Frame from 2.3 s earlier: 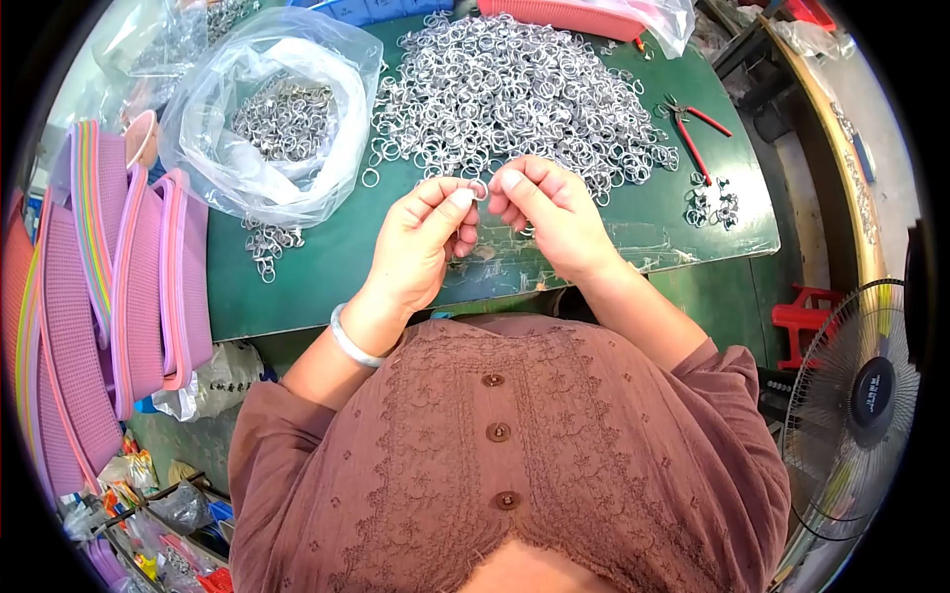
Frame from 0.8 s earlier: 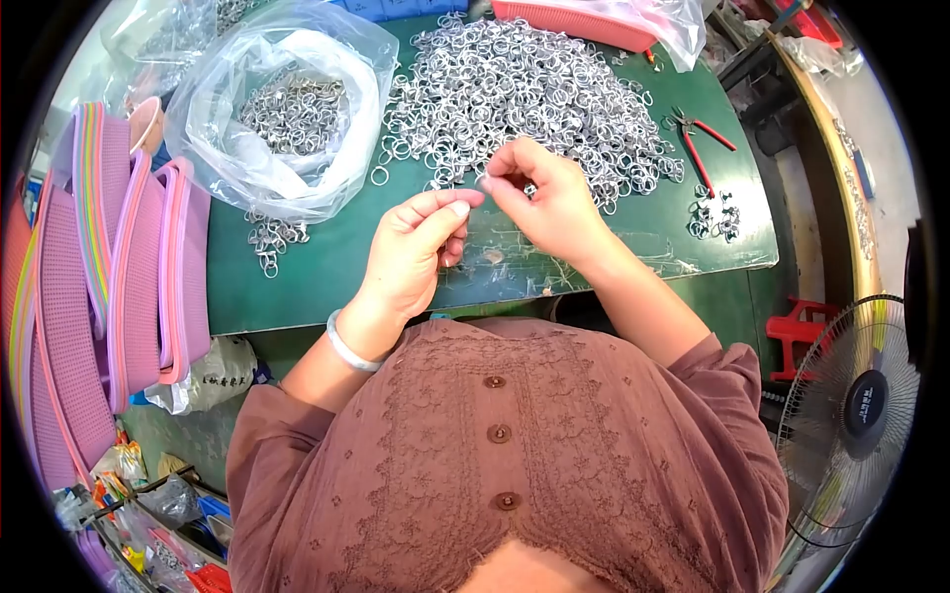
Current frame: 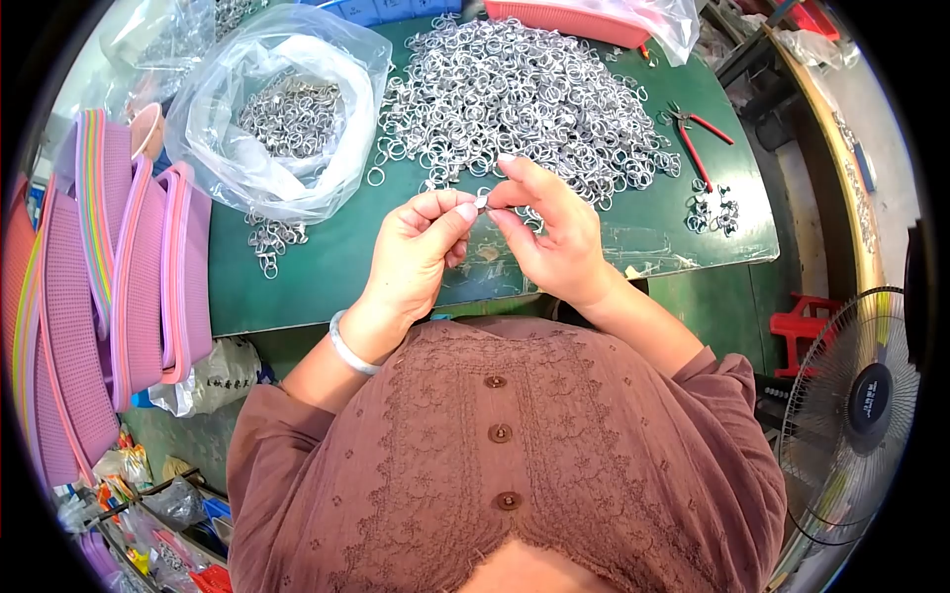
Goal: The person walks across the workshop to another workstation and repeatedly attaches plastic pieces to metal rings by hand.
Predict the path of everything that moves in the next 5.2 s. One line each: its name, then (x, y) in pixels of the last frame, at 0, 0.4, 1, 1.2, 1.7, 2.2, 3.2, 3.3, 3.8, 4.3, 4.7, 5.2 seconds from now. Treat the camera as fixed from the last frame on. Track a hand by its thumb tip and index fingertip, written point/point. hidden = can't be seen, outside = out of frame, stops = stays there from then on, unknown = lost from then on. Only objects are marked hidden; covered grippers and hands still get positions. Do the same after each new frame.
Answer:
silver metal ring: (482, 202) (482, 196) (455, 200) (455, 199) hidden hidden hidden hidden hidden hidden hidden hidden
silver metal ring: hidden hidden hidden hidden hidden (477, 184) (494, 198) (495, 197) (494, 208) (484, 206) (472, 191) (440, 195)
left hand: (470, 208)/(474, 206) (474, 204)/(480, 211) (439, 199)/(465, 195) (439, 200)/(466, 195) (431, 202)/(460, 205) (457, 198)/(470, 197) (485, 212)/(491, 216) (485, 212)/(491, 214) (484, 215)/(486, 210) (479, 218)/(479, 209) (453, 198)/(465, 191) (428, 197)/(446, 194)
right hand: (503, 212)/(504, 161) (501, 214)/(492, 176) (525, 195)/(522, 164) (529, 183)/(523, 162) (496, 168)/(492, 166) (483, 196)/(476, 189) (504, 209)/(489, 202) (504, 210)/(489, 202) (499, 226)/(489, 219) (494, 221)/(497, 212) (505, 217)/(495, 189) (524, 187)/(517, 174)

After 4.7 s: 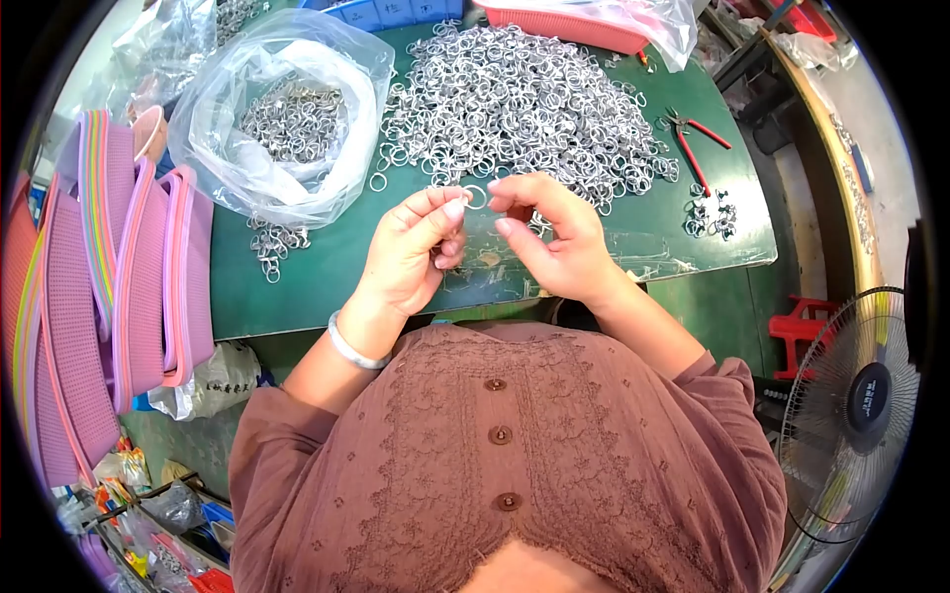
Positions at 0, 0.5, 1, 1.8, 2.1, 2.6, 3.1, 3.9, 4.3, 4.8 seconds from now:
silver metal ring: (475, 197) (443, 201) hidden hidden hidden hidden hidden hidden hidden hidden
silver metal ring: hidden hidden hidden (485, 209) (484, 208) (481, 203) (466, 201) hidden hidden hidden
silver metal ring: hidden hidden hidden hidden hidden hidden hidden hidden (486, 159) (494, 219)
left hand: (456, 204)/(468, 197) (432, 203)/(449, 200) (419, 218)/(440, 205) (475, 211)/(481, 214) (465, 206)/(478, 216) (460, 203)/(477, 208) (451, 203)/(477, 203) (422, 205)/(449, 208) (436, 207)/(449, 207) (478, 217)/(484, 221)
right hand: (507, 222)/(498, 195) (525, 193)/(519, 180) (505, 172)/(501, 164) (498, 221)/(486, 200) (498, 225)/(492, 202) (498, 223)/(495, 189) (504, 213)/(500, 179) (491, 164)/(490, 158) (494, 159)/(492, 159) (500, 212)/(492, 211)

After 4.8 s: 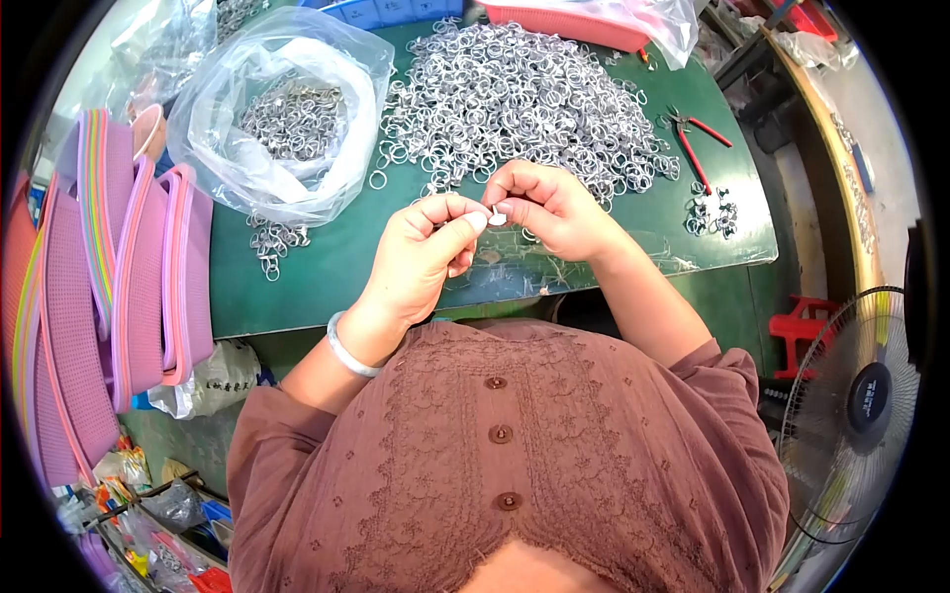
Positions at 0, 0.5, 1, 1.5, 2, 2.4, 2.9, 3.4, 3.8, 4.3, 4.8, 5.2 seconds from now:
bunch of metal rings: hidden hidden hidden hidden hidden hidden hidden hidden (439, 233) (443, 237) (450, 247) (455, 255)
right hand: (500, 209)/(492, 209) (501, 217)/(496, 215) (505, 211)/(501, 203) (508, 213)/(503, 203) (505, 219)/(500, 213) (509, 218)/(503, 208) (500, 209)/(496, 208) (500, 216)/(493, 217) (501, 218)/(494, 221) (504, 226)/(500, 231) (502, 222)/(490, 217) (499, 215)/(490, 211)

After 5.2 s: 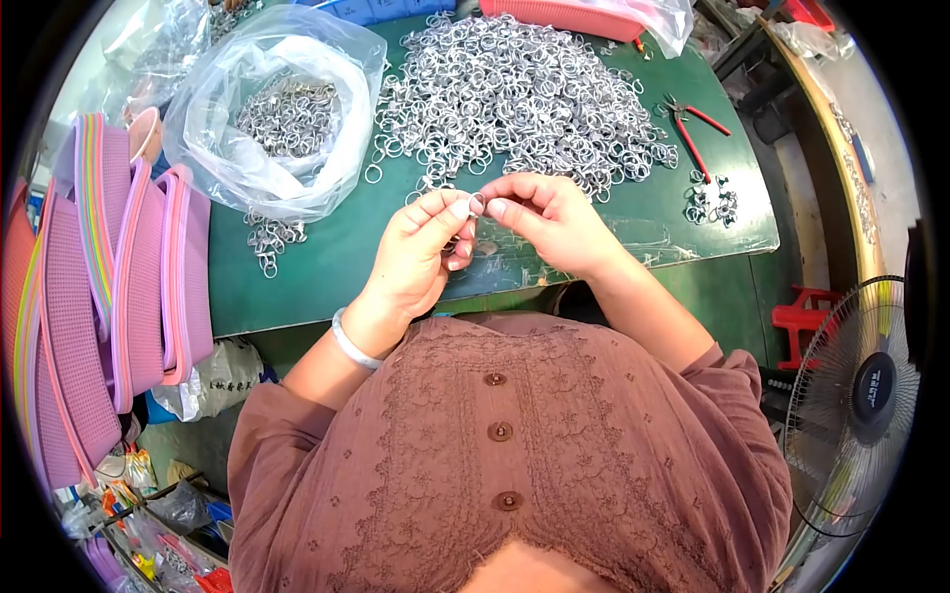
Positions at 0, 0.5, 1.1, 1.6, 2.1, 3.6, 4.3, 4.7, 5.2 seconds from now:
bunch of metal rings: (450, 246) (448, 240) (442, 235) (418, 240) (429, 244) hidden (433, 241) (437, 239) (437, 249)
silver metal ring: (475, 205) (470, 194) (454, 198) hidden hidden hidden hidden hidden hidden
silver metal ring: hidden hidden hidden hidden (476, 175) (475, 204) (445, 203) hidden hidden
left hand: (462, 203)/(474, 209) (456, 198)/(473, 193) (443, 201)/(466, 187) (421, 203)/(437, 203) (443, 203)/(456, 202) (460, 207)/(474, 205) (433, 204)/(462, 196) (427, 213)/(455, 206) (453, 219)/(459, 216)
right hand: (494, 205)/(485, 202) (497, 200)/(491, 201) (511, 189)/(506, 191) (479, 172)/(490, 164) (491, 186)/(484, 180) (501, 218)/(501, 173) (520, 187)/(516, 167) (493, 152)/(492, 147) (491, 148)/(488, 146)

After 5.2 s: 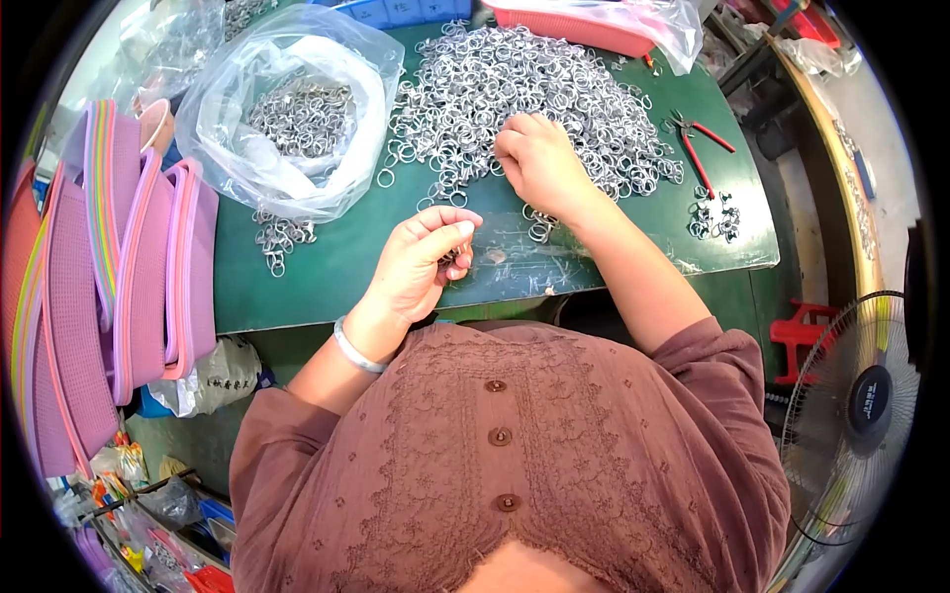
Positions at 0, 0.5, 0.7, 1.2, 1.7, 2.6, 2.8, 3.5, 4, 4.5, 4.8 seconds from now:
bunch of metal rings: (450, 255) (449, 251) (451, 246) (449, 231) (462, 255) (452, 253) (450, 252) (445, 249) (441, 245) (457, 242) (462, 246)
silver metal ring: hidden hidden (490, 176) (497, 213) (495, 216) (491, 212) (476, 208) (458, 206) hidden hidden hidden
left hand: (466, 226)/(473, 224) (461, 219)/(475, 216) (463, 214)/(478, 209) (489, 218)/(490, 222) (484, 216)/(487, 222) (478, 213)/(483, 207) (458, 200)/(478, 212) (447, 201)/(465, 213) (436, 210)/(453, 210) (468, 202)/(479, 203) (479, 202)/(485, 208)
right hand: (504, 158)/(501, 155) (502, 161)/(502, 152) (498, 183)/(502, 166) (508, 219)/(494, 172) (502, 230)/(494, 207) (510, 222)/(501, 205) (515, 215)/(507, 197) (520, 203)/(513, 189) (488, 169)/(489, 168) (507, 170)/(502, 177) (507, 185)/(506, 191)

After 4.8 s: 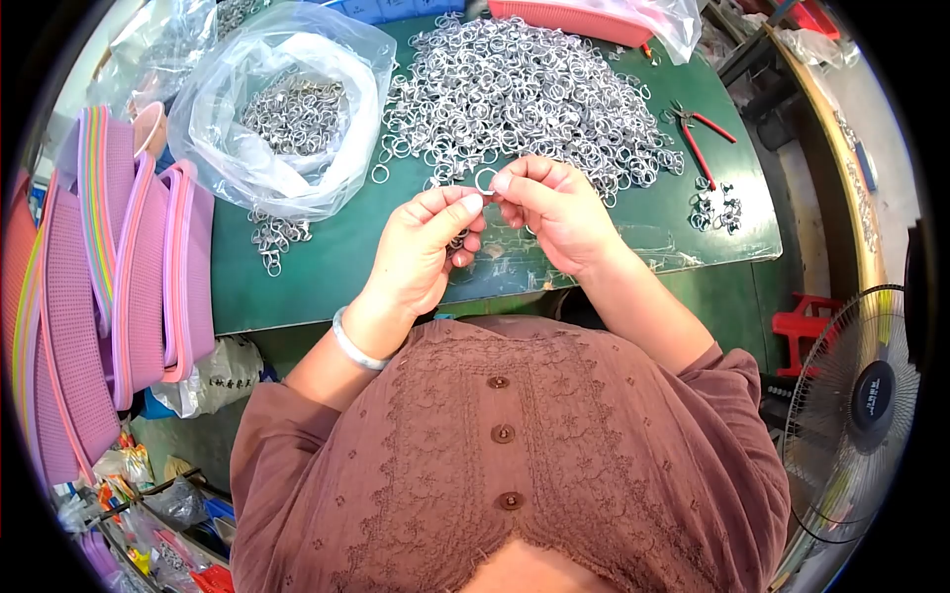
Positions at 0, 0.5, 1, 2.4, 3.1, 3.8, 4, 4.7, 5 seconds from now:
bunch of metal rings: (456, 242) (442, 217) (445, 221) (451, 241) (428, 244) (434, 245) (433, 245) (446, 235) (449, 238)
silver metal ring: (487, 181) (484, 192) (498, 198) (463, 200) hidden hidden hidden hidden hidden
silver metal ring: hidden hidden hidden hidden hidden hidden (470, 152) (491, 217) (494, 219)
left hand: (473, 197)/(479, 202) (478, 204)/(479, 193) (484, 213)/(483, 199) (458, 204)/(474, 193) (431, 210)/(445, 201) (442, 210)/(453, 206) (441, 206)/(451, 206) (491, 233)/(494, 203) (495, 235)/(495, 202)
right hand: (502, 178)/(500, 184) (501, 199)/(499, 197) (507, 198)/(502, 202) (514, 197)/(507, 190) (481, 170)/(481, 167) (482, 171)/(477, 163) (483, 169)/(472, 155) (500, 216)/(495, 192) (501, 215)/(498, 190)

